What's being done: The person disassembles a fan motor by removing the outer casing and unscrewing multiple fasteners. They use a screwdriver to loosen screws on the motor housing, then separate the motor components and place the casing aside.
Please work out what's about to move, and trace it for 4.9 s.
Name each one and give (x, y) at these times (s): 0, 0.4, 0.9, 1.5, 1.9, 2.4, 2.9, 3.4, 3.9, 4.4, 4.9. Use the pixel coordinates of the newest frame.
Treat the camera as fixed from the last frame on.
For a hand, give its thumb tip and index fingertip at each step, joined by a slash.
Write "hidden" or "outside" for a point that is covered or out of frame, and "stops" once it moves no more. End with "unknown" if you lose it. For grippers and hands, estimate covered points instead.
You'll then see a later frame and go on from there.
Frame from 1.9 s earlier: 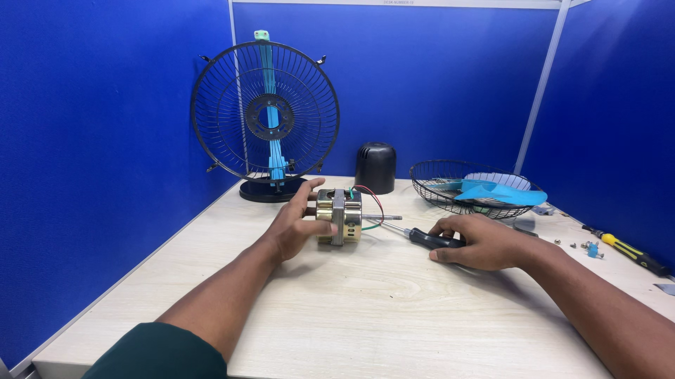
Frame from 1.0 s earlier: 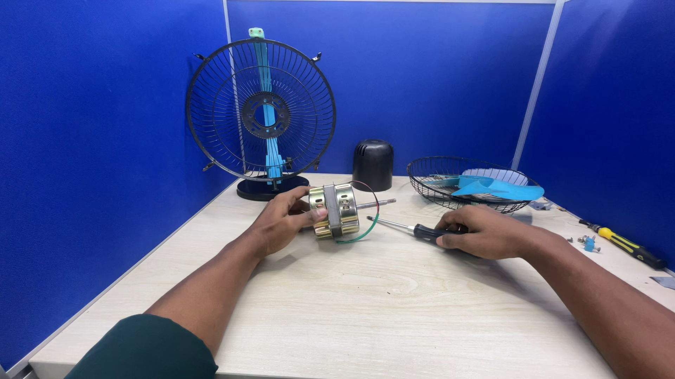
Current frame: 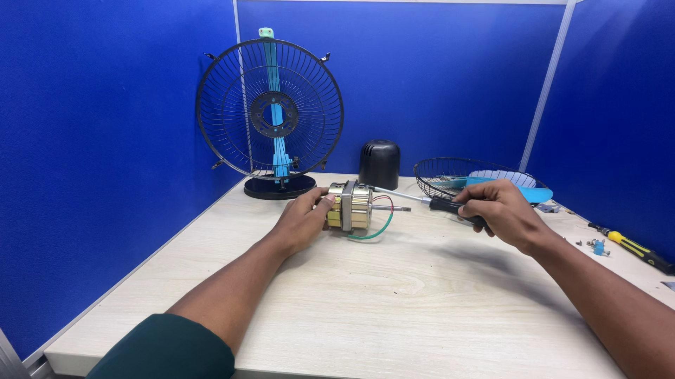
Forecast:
black-handled screwdriver: (438, 204) (425, 211) (423, 211) (421, 204) (420, 205) (420, 211) stops
left hand: (328, 196)/(331, 195) (329, 197)/(332, 196) (329, 197)/(334, 197) (335, 196)/(342, 203) (335, 197)/(341, 204) (335, 197)/(342, 207) (336, 197)/(342, 203) (334, 199)/(338, 201) (337, 200)/(329, 183) stops
right hand: (465, 210)/(455, 209) (450, 219)/(439, 213) (449, 218)/(438, 215) (445, 208)/(442, 215) (439, 222)/(441, 206) (446, 227)/(443, 215) (448, 228)/(443, 212) (445, 226)/(443, 213) (441, 222)/(444, 208) (442, 224)/(445, 212) (438, 224)/(436, 207)

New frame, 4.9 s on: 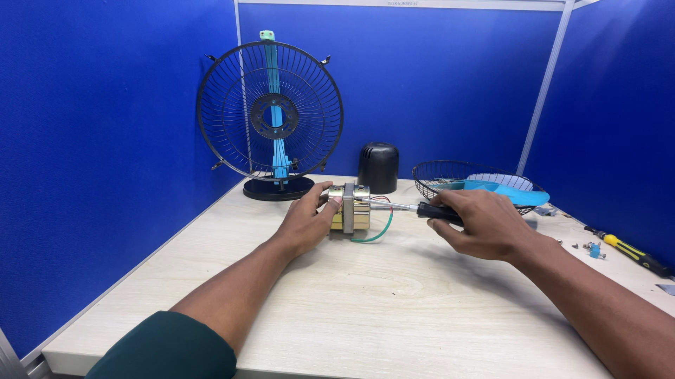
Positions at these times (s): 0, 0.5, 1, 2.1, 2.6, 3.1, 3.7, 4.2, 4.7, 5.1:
left hand: (337, 200)/(330, 185) (336, 200)/(330, 184) (338, 202)/(336, 191) (340, 200)/(335, 202) stops
right hand: (438, 225)/(436, 209) (433, 225)/(433, 207) (440, 222)/(440, 204) (441, 219)/(443, 213) (437, 218)/(440, 209) (428, 213)/(434, 200) (438, 213)/(436, 199) (430, 213)/(439, 194) (426, 214)/(437, 193) (431, 211)/(440, 194)

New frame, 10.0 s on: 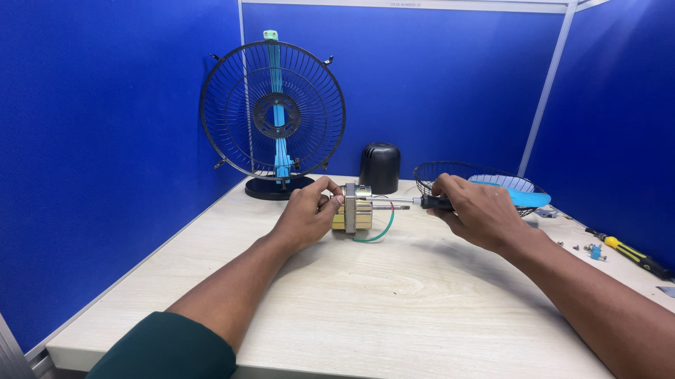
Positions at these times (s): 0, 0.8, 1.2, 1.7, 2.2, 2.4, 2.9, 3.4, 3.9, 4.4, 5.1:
black-handled screwdriver: (427, 202) (427, 203) (428, 203) (431, 203) (439, 203) (445, 200) (446, 208) (438, 240) (440, 247) stops
small metal nut: hidden hidden hidden hidden hidden hidden hidden (345, 201) (372, 217) (392, 227) (421, 208)
left hand: (339, 197)/(338, 201) (338, 197)/(338, 201) (338, 197)/(338, 200) (338, 198)/(338, 200) (338, 199)/(338, 201) (338, 198)/(338, 200) (339, 195)/(339, 200) (342, 204)/(342, 206) (368, 221)/(368, 221) (388, 224)/(385, 227) (365, 241)/(371, 236)
right hand: (434, 212)/(443, 199) (434, 212)/(439, 198) (436, 210)/(440, 200) (432, 216)/(446, 198) (441, 215)/(457, 199) (445, 213)/(460, 197) (445, 220)/(461, 206) (452, 254)/(453, 242) (445, 247)/(432, 230) (395, 233)/(397, 228) (427, 211)/(428, 212)

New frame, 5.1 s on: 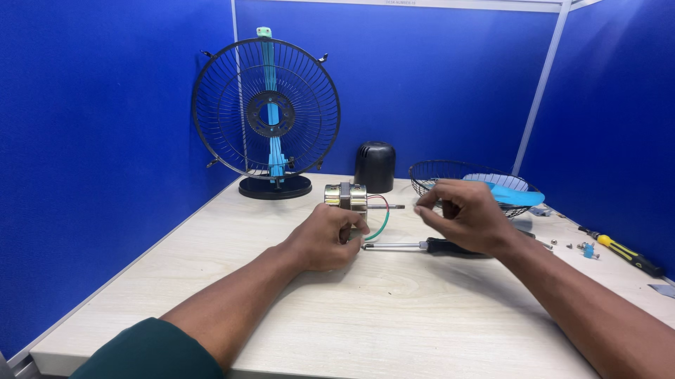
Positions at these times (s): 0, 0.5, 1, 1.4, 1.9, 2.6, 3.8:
long metal screw: hidden (362, 244) hidden hidden hidden (388, 228) (430, 214)
small metal nut: (416, 207) (528, 203) (554, 231) (553, 241) hidden hidden hidden
left hand: (359, 240)/(365, 236) (356, 251)/(361, 249) (356, 249)/(359, 251) (359, 247)/(359, 249) (361, 243)/(360, 245) (383, 226)/(376, 229) (364, 219)/(362, 215)
right hand: (421, 211)/(423, 212) (531, 207)/(537, 205) (562, 235)/(567, 228) (564, 242)/(565, 236) (533, 228)/(539, 222) (403, 239)/(402, 228) (438, 218)/(439, 218)

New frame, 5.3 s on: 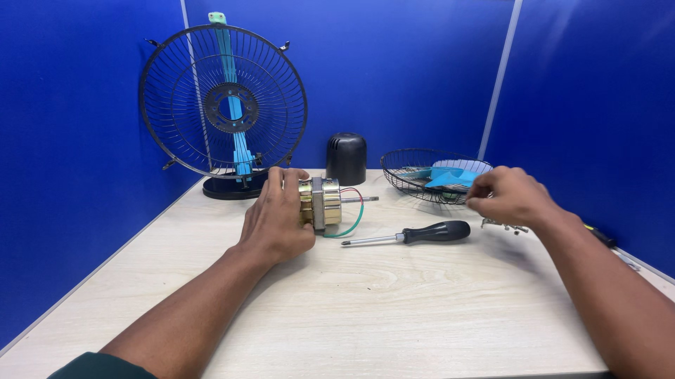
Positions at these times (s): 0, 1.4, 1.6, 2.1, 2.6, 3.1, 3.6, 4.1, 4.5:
black-handled screwdriver: (410, 236) (402, 224) (400, 216) (401, 204) (396, 198) stops
left hand: (302, 235)/(302, 178) (313, 219)/(298, 182) (308, 202)/(300, 183) (302, 190)/(300, 178) (308, 202)/(305, 190) (309, 202)/(308, 196) stops
right hand: (475, 205)/(472, 202) (411, 229)/(397, 218) (410, 222)/(400, 213) (410, 209)/(401, 201) (405, 205)/(402, 195) (407, 204)/(403, 197) (404, 204)/(401, 189) (402, 206)/(397, 192) (401, 206)/(398, 194)

